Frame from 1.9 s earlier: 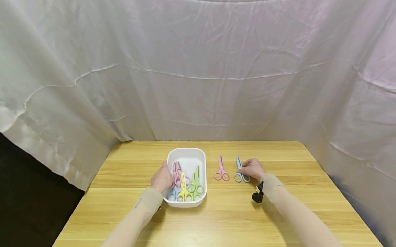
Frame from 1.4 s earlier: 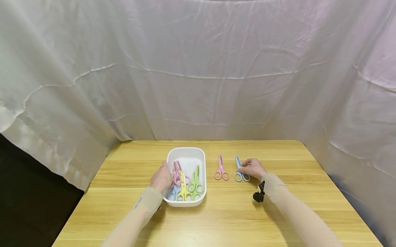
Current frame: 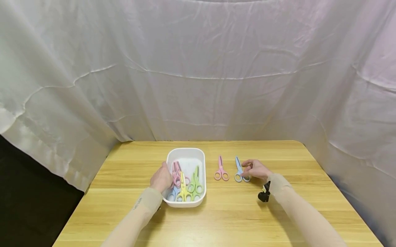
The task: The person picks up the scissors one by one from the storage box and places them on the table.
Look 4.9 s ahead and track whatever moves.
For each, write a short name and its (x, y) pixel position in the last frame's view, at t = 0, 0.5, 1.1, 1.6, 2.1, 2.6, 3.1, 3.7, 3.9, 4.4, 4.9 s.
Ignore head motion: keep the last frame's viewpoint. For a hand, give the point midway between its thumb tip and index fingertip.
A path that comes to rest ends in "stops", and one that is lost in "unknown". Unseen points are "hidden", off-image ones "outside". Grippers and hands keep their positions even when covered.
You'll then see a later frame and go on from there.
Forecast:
right hand: (242, 171) (242, 171) (241, 170) (241, 169) (241, 169) (242, 167) (236, 157) (220, 155) (213, 156) (199, 160) (191, 168)

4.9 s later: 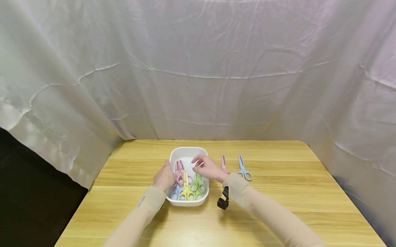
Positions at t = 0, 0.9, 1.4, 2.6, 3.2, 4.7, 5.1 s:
right hand: (194, 167) (186, 178) (184, 182) (182, 186) stops

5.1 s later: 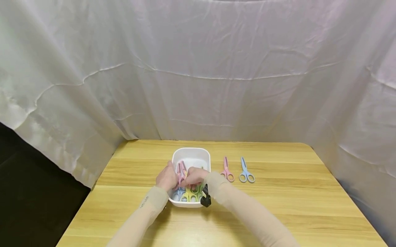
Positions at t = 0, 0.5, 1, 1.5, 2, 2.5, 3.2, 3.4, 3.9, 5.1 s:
pink scissors: (181, 176) (181, 176) (181, 176) (181, 176) (181, 175) (182, 175) (184, 177) (185, 177) (186, 177) (188, 168)
right hand: (185, 187) (185, 188) (184, 186) (184, 184) (186, 183) (187, 182) (189, 180) (189, 180) (189, 178) (190, 165)

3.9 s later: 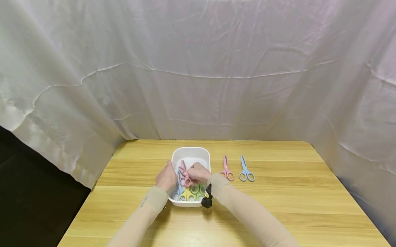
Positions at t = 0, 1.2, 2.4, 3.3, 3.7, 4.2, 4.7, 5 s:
pink scissors: (186, 176) (188, 167) (189, 160) (202, 161) (214, 160) (227, 160) (243, 159) (251, 159)
right hand: (189, 177) (189, 164) (189, 159) (202, 160) (214, 159) (227, 159) (243, 158) (251, 158)

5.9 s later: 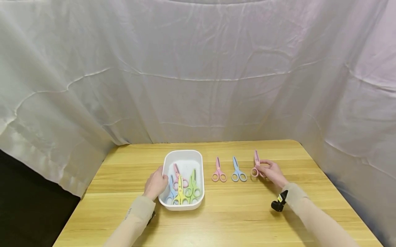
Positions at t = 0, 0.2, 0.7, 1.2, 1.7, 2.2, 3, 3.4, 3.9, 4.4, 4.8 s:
right hand: (257, 164) (259, 166) (259, 169) (258, 170) (257, 171) (257, 172) (260, 173) stops

